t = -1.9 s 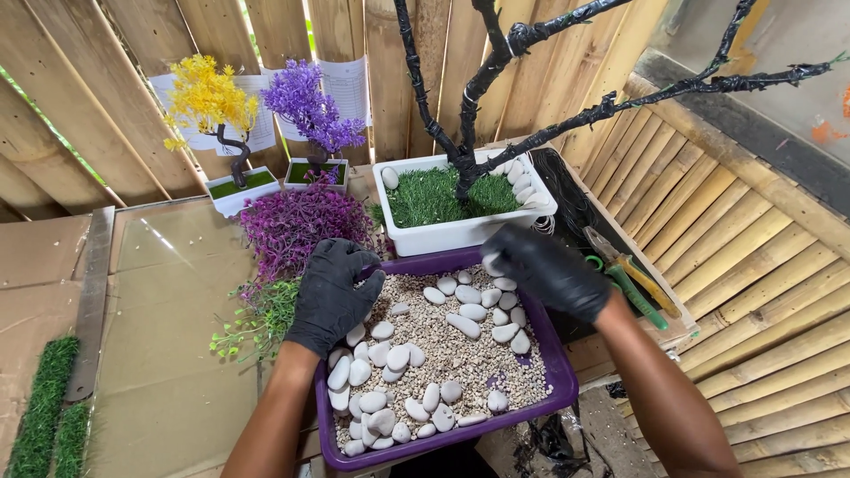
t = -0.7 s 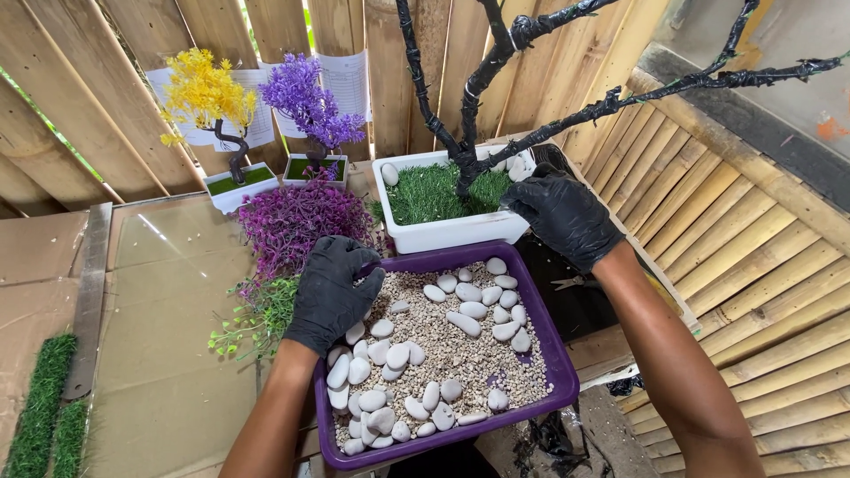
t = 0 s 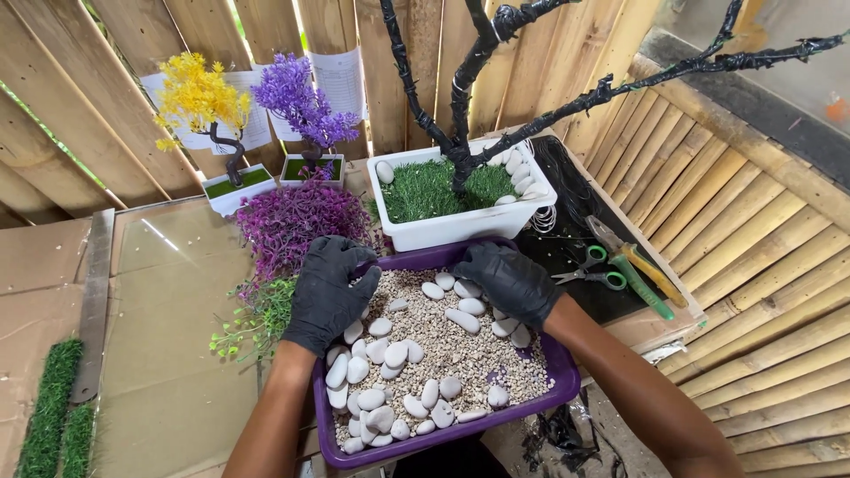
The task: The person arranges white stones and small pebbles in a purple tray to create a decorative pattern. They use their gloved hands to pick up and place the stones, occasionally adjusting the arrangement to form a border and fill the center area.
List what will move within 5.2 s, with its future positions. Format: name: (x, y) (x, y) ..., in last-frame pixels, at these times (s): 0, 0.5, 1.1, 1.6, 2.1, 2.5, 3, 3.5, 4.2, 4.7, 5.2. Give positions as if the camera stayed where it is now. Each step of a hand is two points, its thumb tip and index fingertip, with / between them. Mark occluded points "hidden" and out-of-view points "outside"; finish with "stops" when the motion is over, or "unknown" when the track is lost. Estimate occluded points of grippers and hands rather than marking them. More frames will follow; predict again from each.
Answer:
white oval stone: (491, 264) (490, 266) (506, 194) (484, 203) stops
white oval stone: (466, 288) (466, 288) (466, 288) (466, 288) (466, 288) (466, 288) (466, 288) (460, 289) (478, 252) (470, 202) (468, 206)
right hand: (454, 273)/(465, 279) (480, 277)/(478, 263) (500, 203)/(497, 188) (488, 199)/(482, 199) (493, 198)/(486, 201) (506, 201)/(490, 198) (500, 290)/(506, 284) (467, 292)/(456, 285) (468, 267)/(459, 236) (472, 201)/(466, 187) (479, 201)/(469, 197)

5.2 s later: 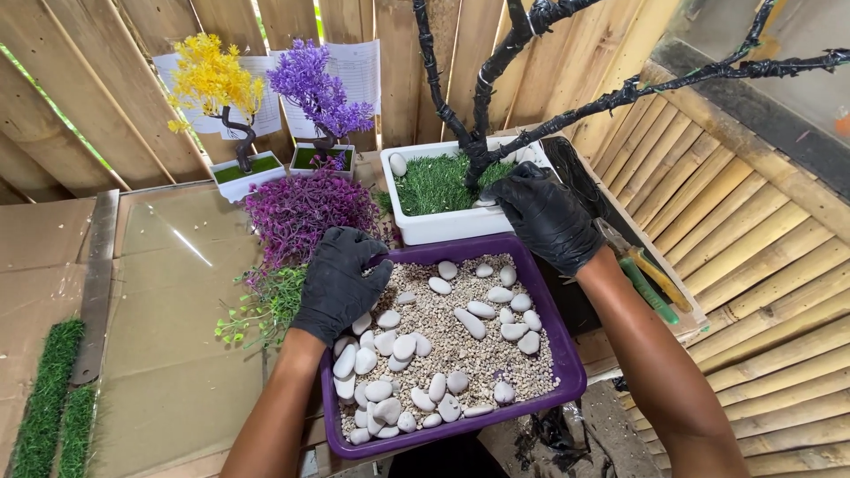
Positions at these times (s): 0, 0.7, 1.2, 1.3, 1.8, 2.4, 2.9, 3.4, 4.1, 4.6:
white oval stone: (499, 295) (499, 295) (495, 300) (500, 293) (500, 254) (467, 204) (463, 208) hidden hidden hidden
right hand: (494, 198)/(485, 194) (503, 294)/(494, 287) (495, 286)/(494, 295) (491, 300)/(495, 293) (501, 261)/(499, 245) (463, 198)/(469, 195) (471, 207)/(469, 210) (458, 202)/(468, 204) (463, 205)/(453, 197) (450, 207)/(447, 197)

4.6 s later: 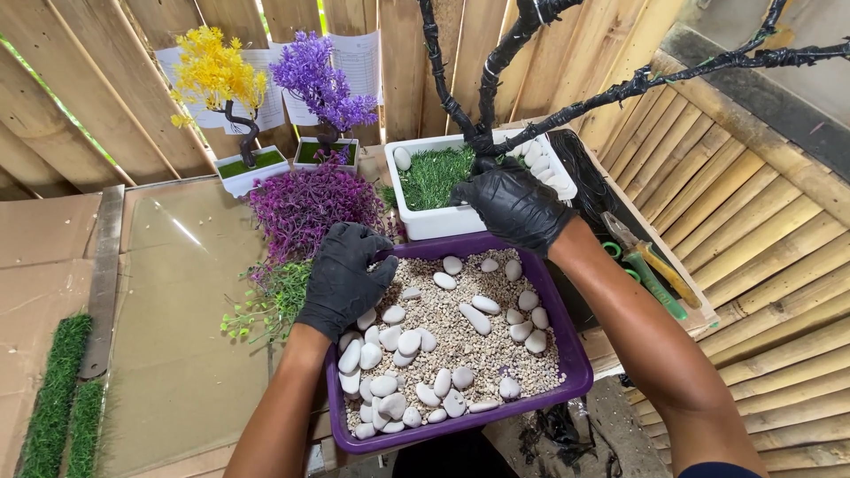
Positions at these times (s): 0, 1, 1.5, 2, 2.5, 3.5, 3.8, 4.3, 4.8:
white oval stone: (485, 304) (481, 300) (513, 267) (457, 194) (450, 202) stops
long white stone: (474, 317) (474, 317) (474, 317) (474, 317) (474, 317) (471, 323) (480, 327) (496, 302) (591, 170)
right hand: (456, 203)/(452, 192) (481, 289)/(479, 281) (515, 277)/(500, 261) (459, 197)/(455, 182) (455, 197)/(452, 194) (468, 343)/(469, 317) (485, 335)/(476, 325) (491, 300)/(487, 290) (580, 186)/(590, 159)

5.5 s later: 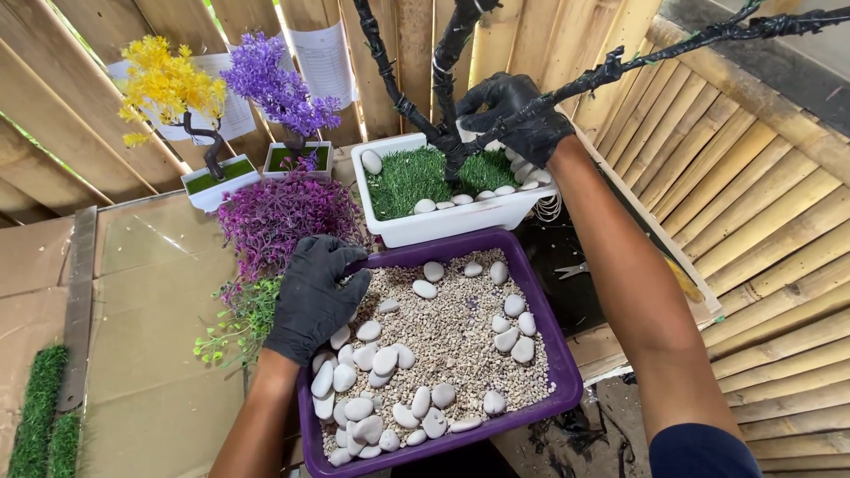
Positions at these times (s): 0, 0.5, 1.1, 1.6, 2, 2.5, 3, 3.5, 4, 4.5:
white oval stone: (498, 272) (498, 272) (498, 272) (519, 249) (544, 222) (472, 214) (390, 209) (399, 208) (406, 207) (406, 207)
left hand: (366, 270)/(362, 255) (364, 271)/(361, 257) (366, 272)/(363, 254) (364, 274)/(361, 256) (366, 271)/(358, 248) (367, 271)/(360, 246) (366, 269)/(358, 248) (366, 271)/(358, 249) (366, 272)/(361, 252) (432, 321)/(438, 286)
right hand: (455, 124)/(453, 112) (466, 132)/(452, 117) (532, 150)/(549, 162) (496, 283)/(486, 274) (531, 234)/(530, 208) (453, 223)/(457, 196) (388, 206)/(396, 197) (398, 206)/(404, 199) (464, 292)/(467, 289) (497, 317)/(495, 308)

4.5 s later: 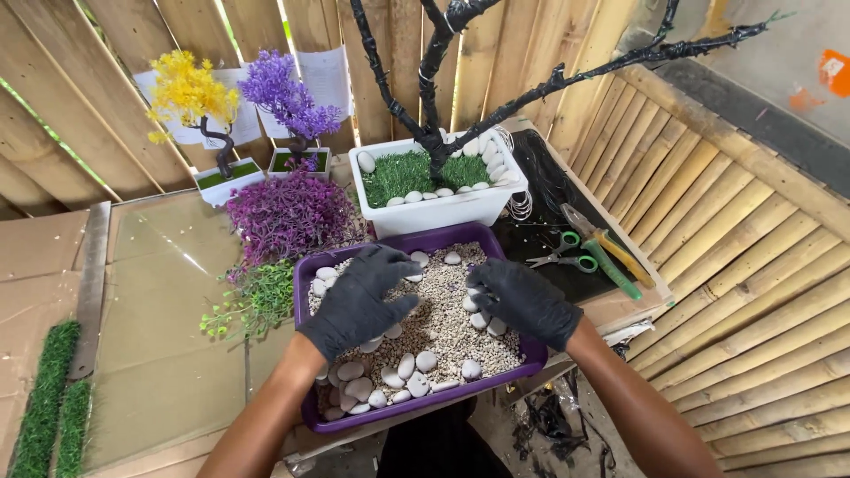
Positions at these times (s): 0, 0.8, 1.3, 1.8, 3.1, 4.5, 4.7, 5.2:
small white stone: hidden hidden hidden hidden hidden (458, 289) (449, 287) (362, 158)
left hand: (416, 296)/(421, 265) (376, 207)/(370, 199) (381, 200)/(380, 188) (381, 205)/(381, 191) (378, 188)/(374, 183) (456, 294)/(460, 273) (445, 290)/(446, 275) (365, 165)/(362, 155)
right hand: (473, 296)/(472, 290) (492, 312)/(492, 294) (488, 309)/(489, 292) (487, 308)/(484, 291) (474, 324)/(474, 310) (460, 295)/(459, 281) (458, 290)/(458, 280) (480, 328)/(483, 313)

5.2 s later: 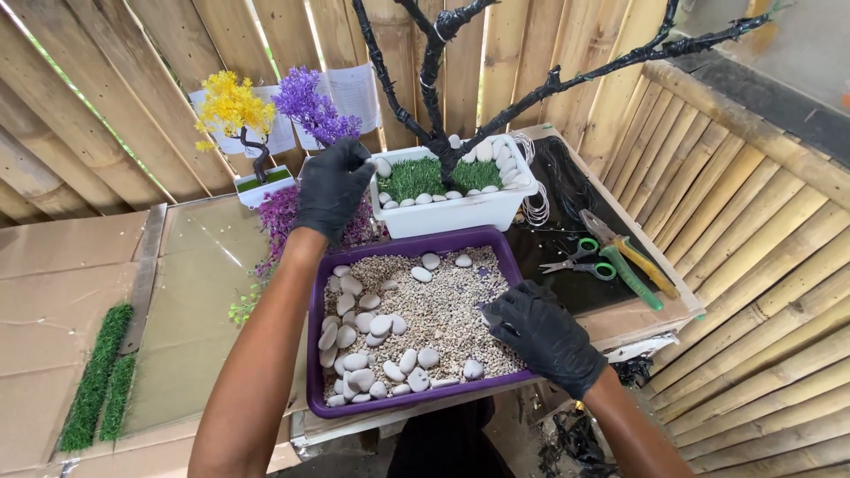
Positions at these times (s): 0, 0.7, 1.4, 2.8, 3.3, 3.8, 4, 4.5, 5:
small white stone: (373, 163) hidden hidden (384, 177) hidden hidden hidden hidden hidden
white rounded stone: hidden hidden hidden (388, 202) (387, 171) (389, 166) (397, 164) stops
left hand: (376, 169)/(372, 160) (386, 169)/(382, 174) (375, 167)/(372, 165) (397, 215)/(394, 205) (380, 168)/(390, 168) (367, 163)/(394, 159) (385, 158)/(404, 160) (400, 177)/(407, 164) (391, 154)/(398, 157)
right hand: (483, 330)/(487, 316) (488, 323)/(477, 305) (487, 326)/(479, 303) (472, 318)/(473, 289) (486, 337)/(481, 304) (483, 338)/(476, 304) stops

